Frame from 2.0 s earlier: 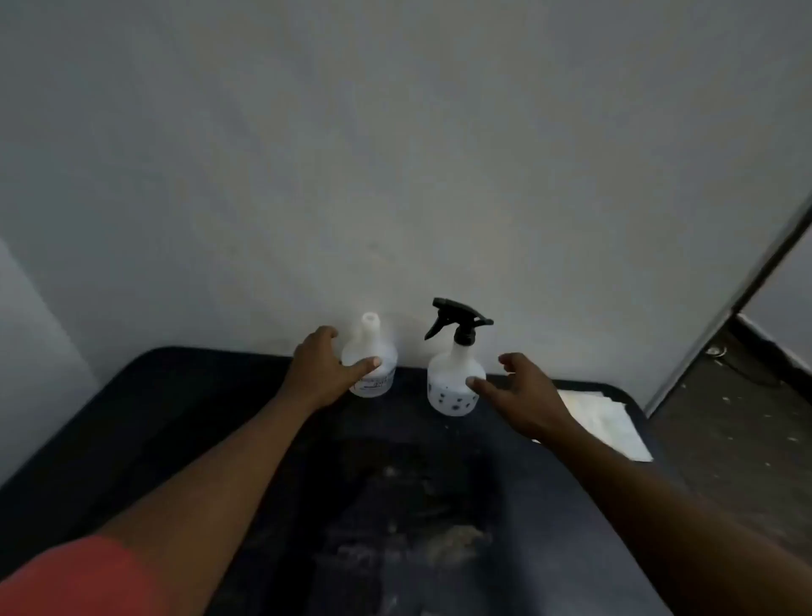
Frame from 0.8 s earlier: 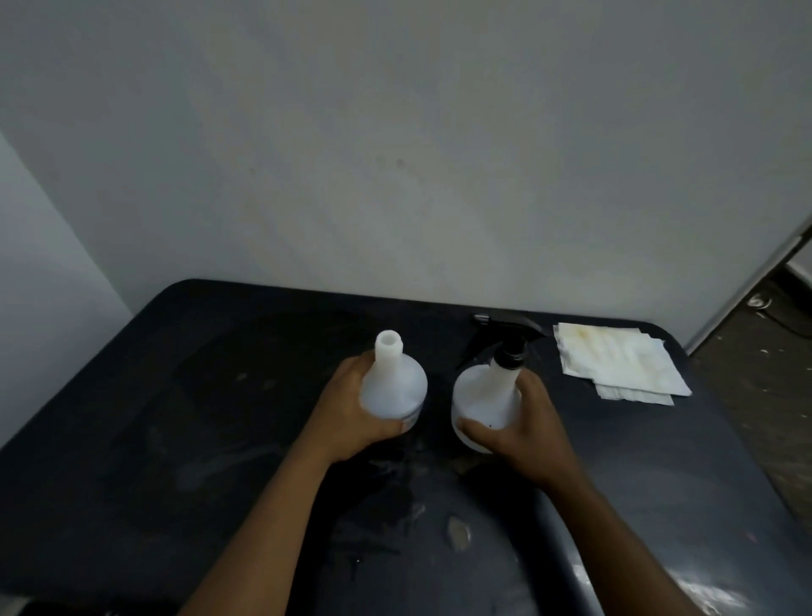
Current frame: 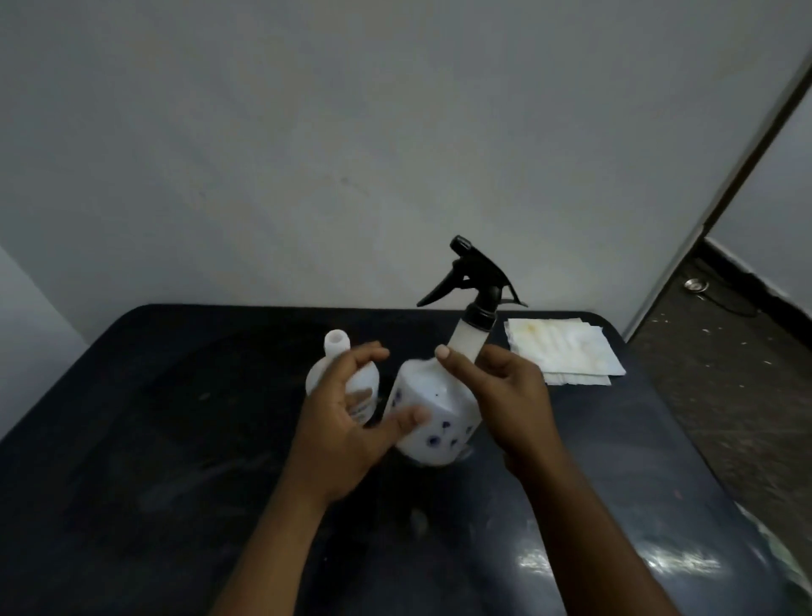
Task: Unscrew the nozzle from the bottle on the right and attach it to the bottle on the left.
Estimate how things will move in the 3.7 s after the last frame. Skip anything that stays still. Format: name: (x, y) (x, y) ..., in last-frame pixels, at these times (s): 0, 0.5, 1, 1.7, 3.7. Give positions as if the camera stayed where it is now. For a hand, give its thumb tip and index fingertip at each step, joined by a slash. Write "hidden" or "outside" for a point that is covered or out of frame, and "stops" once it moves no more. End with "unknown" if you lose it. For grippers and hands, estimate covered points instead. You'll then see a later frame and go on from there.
white plastic bottle with blue flowers: (435, 404) (438, 449) (420, 432) (430, 427) hidden
black trigger spray nozzle: (478, 273) (495, 324) (461, 298) (463, 299) hidden
left hand: (427, 416)/(392, 352) (459, 508)/(432, 424) (429, 461)/(414, 399) (423, 453)/(421, 415) unknown
right hand: (440, 353)/(455, 380) (483, 347)/(459, 359) (459, 332)/(443, 334) (467, 329)/(446, 334) unknown

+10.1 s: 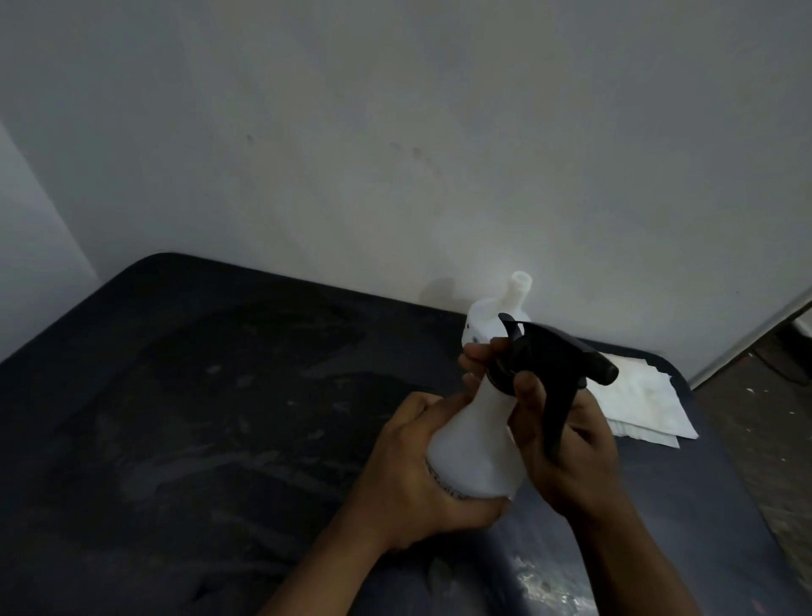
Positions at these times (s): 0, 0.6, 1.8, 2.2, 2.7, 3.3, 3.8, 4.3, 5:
white plastic bottle with printed label: (476, 448) (474, 455) (456, 455) (457, 457) (462, 461) (453, 455) (460, 458) stops
black trigger spray nozzle: (549, 359) (505, 340) (471, 320) (456, 315) (464, 319) (455, 314) (461, 316) (458, 313) (479, 318)
left hand: (513, 506)/(501, 398) (516, 508)/(490, 407) (499, 496)/(482, 406) (486, 496)/(475, 408) (496, 501)/(485, 412) (489, 493)/(481, 410) (492, 498)/(483, 410) (484, 500)/(479, 415) (479, 508)/(477, 413)
right hand: (516, 377)/(484, 347) (482, 376)/(506, 367) (451, 373)/(488, 383) (468, 371)/(478, 361) (451, 378)/(468, 369) (463, 366)/(482, 366) (458, 371)/(466, 360) (476, 362)/(454, 354) (475, 367)/(462, 362)

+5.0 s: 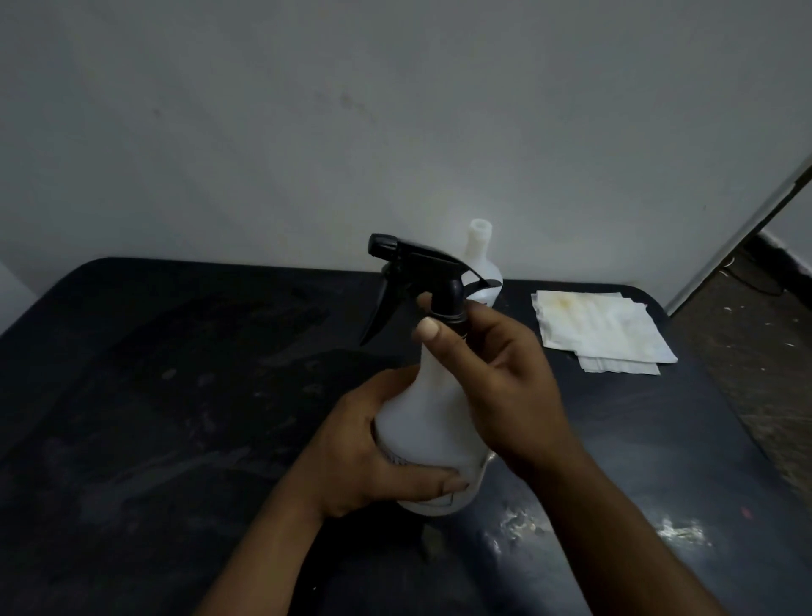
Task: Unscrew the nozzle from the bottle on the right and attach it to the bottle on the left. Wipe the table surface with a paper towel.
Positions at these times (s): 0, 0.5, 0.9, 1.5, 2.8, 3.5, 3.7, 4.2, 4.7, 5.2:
white plastic bottle with printed label: (431, 427) (445, 455) (493, 528) (480, 535) (395, 439) (395, 465) (460, 449) (409, 324) (391, 265) (393, 270)
black trigger spray nozzle: (426, 269) (422, 270) (437, 334) (420, 362) (247, 304) (221, 351) (343, 310) (402, 203) (386, 181) (387, 183)
left hand: (455, 469)/(444, 372) (463, 483)/(461, 389) (467, 552)/(508, 478) (414, 576)/(466, 504) (334, 549)/(358, 521) (327, 585)/(323, 598) (351, 577)/(361, 571) (398, 555)/(400, 555) (373, 542)/(381, 541) (366, 538)/(374, 540)
right hand: (427, 323)/(416, 320) (433, 336)/(419, 329) (415, 365)/(377, 361) (379, 376)/(382, 403) (206, 331)/(232, 358) (156, 364)/(190, 366) (318, 280)/(355, 314) (391, 210)/(408, 229) (383, 188)/(389, 177) (438, 212)/(461, 168)

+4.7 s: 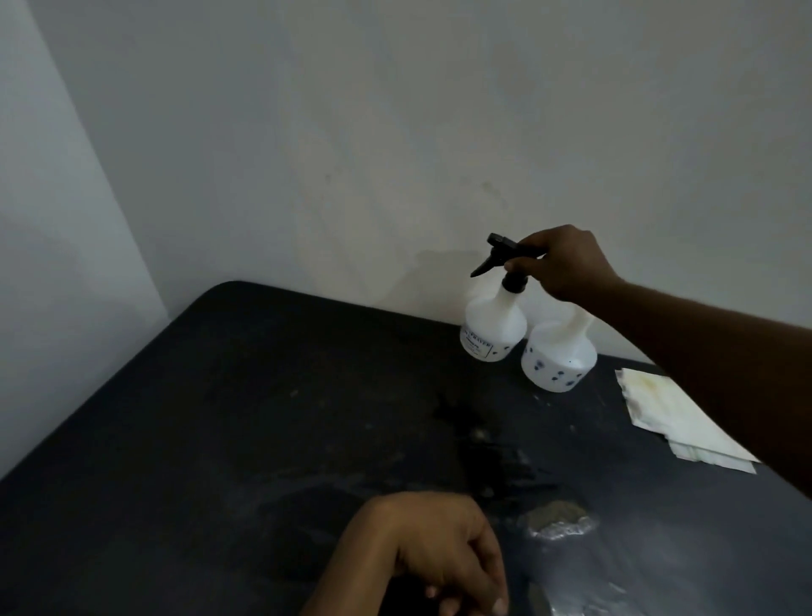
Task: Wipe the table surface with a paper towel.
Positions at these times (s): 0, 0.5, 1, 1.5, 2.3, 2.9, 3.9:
white paper towel: (672, 413) (672, 413) (672, 413) (672, 413) (672, 413) (710, 409) (737, 447)
left hand: (501, 589)/(501, 591) (493, 584)/(495, 588) (491, 576)/(490, 577) (491, 572)/(488, 578) (615, 421)/(621, 421) (588, 382)/(643, 398) (623, 411)/(598, 383)
right hand: (509, 261)/(512, 252) (557, 288)/(577, 253) (562, 315)/(571, 308) (550, 313)/(556, 278) (669, 408)/(679, 416) (654, 408)/(653, 408) (661, 347)/(641, 379)

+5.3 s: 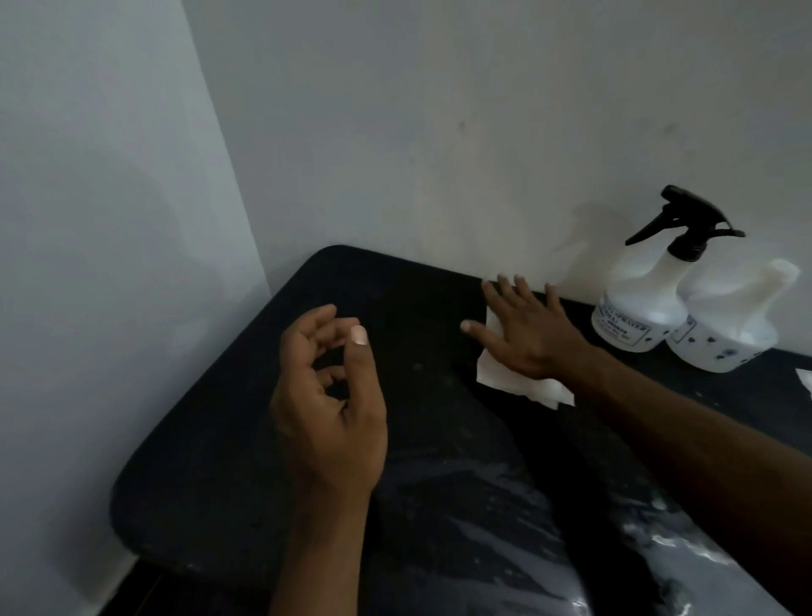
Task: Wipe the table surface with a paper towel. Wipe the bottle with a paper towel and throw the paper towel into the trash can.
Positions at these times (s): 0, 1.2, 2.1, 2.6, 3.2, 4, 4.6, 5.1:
white paper towel: (520, 366) (486, 324) (675, 438) (746, 483) (537, 538) (673, 426) (739, 529) (790, 480)
left hand: (353, 329)/(335, 303) (298, 324)/(324, 308) (378, 324)/(414, 311) (406, 321)/(444, 307) (322, 325)/(363, 309) (415, 317)/(503, 306) (717, 309)/(748, 332) outside/(782, 244)
right hand: (468, 322)/(487, 279) (481, 336)/(484, 308) (617, 444)/(603, 391) (648, 476)/(640, 421) (489, 567)/(493, 484) (592, 426)/(595, 384) (606, 545)/(601, 465) (654, 485)/(666, 428)

